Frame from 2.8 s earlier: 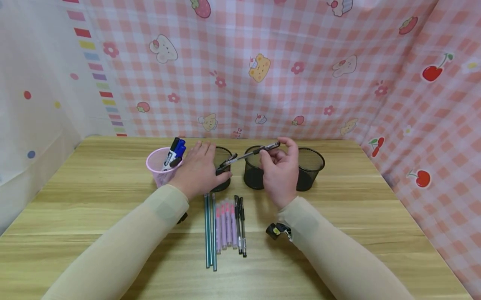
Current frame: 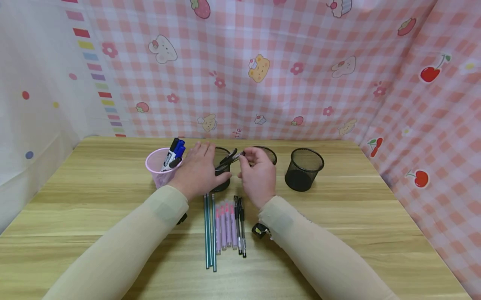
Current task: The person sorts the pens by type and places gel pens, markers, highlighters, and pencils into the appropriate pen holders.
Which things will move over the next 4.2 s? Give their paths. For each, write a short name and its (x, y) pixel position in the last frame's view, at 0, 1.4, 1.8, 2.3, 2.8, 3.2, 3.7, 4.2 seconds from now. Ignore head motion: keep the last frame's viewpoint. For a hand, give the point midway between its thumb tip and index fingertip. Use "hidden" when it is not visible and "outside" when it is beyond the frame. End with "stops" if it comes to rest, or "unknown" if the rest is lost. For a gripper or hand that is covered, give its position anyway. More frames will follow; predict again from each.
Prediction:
right hand: (240, 153) (234, 155) (233, 162) (235, 175) (237, 191) (238, 200) stops

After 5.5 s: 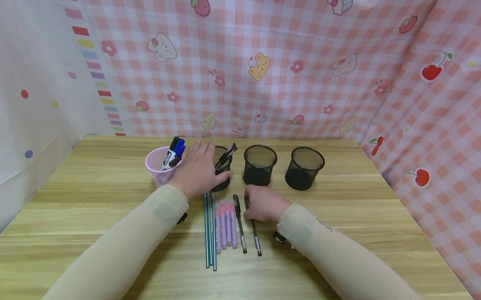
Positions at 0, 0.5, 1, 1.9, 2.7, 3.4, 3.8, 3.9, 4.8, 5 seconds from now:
black gel pen: (253, 226) (254, 224) (252, 218) (247, 195) (247, 178) (251, 163) (254, 153) (254, 153) (245, 152) (242, 153)
right hand: (245, 203) (244, 201) (244, 192) (246, 170) (250, 157) (262, 147) (267, 141) (267, 141) (259, 141) (256, 142)

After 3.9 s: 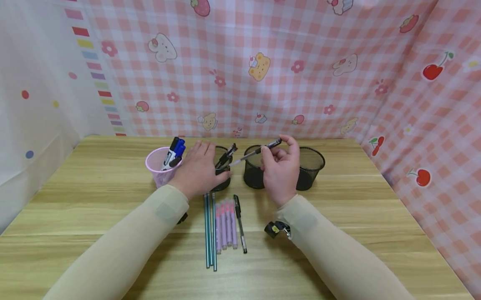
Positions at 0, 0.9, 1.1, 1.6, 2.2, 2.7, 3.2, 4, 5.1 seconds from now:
black gel pen: (254, 153) (245, 152) (242, 153) (236, 156) (229, 161) stops
right hand: (268, 141) (259, 141) (256, 142) (249, 143) (242, 147) (237, 149) (232, 153) (234, 153) (230, 185)

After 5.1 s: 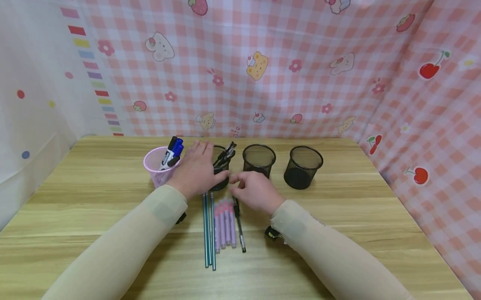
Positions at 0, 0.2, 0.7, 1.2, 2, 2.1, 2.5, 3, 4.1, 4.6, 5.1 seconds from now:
right hand: (229, 185) (229, 187) (231, 199) (232, 199) (234, 199) (235, 199) (238, 200) stops

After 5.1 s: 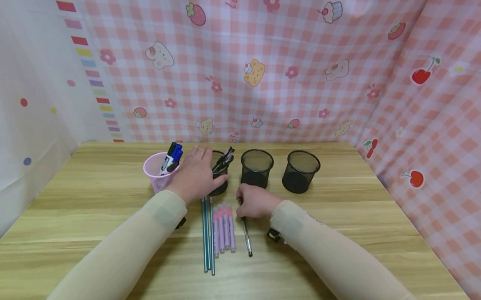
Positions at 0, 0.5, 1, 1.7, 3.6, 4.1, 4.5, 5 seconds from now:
black gel pen: (245, 227) (245, 215) (245, 196) (250, 165) (240, 157) (236, 159) (231, 162) (227, 165)
right hand: (237, 204) (239, 190) (243, 171) (262, 147) (254, 146) (249, 148) (243, 150) (240, 153)

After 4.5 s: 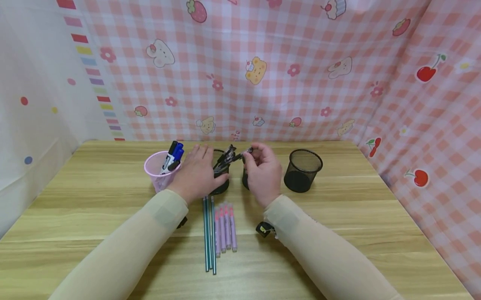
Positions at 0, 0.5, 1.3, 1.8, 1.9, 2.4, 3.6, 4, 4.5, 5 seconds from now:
right hand: (245, 149) (241, 152) (236, 153) (234, 153) (233, 154) (232, 155) (250, 147) (247, 152) (249, 156) (249, 157)

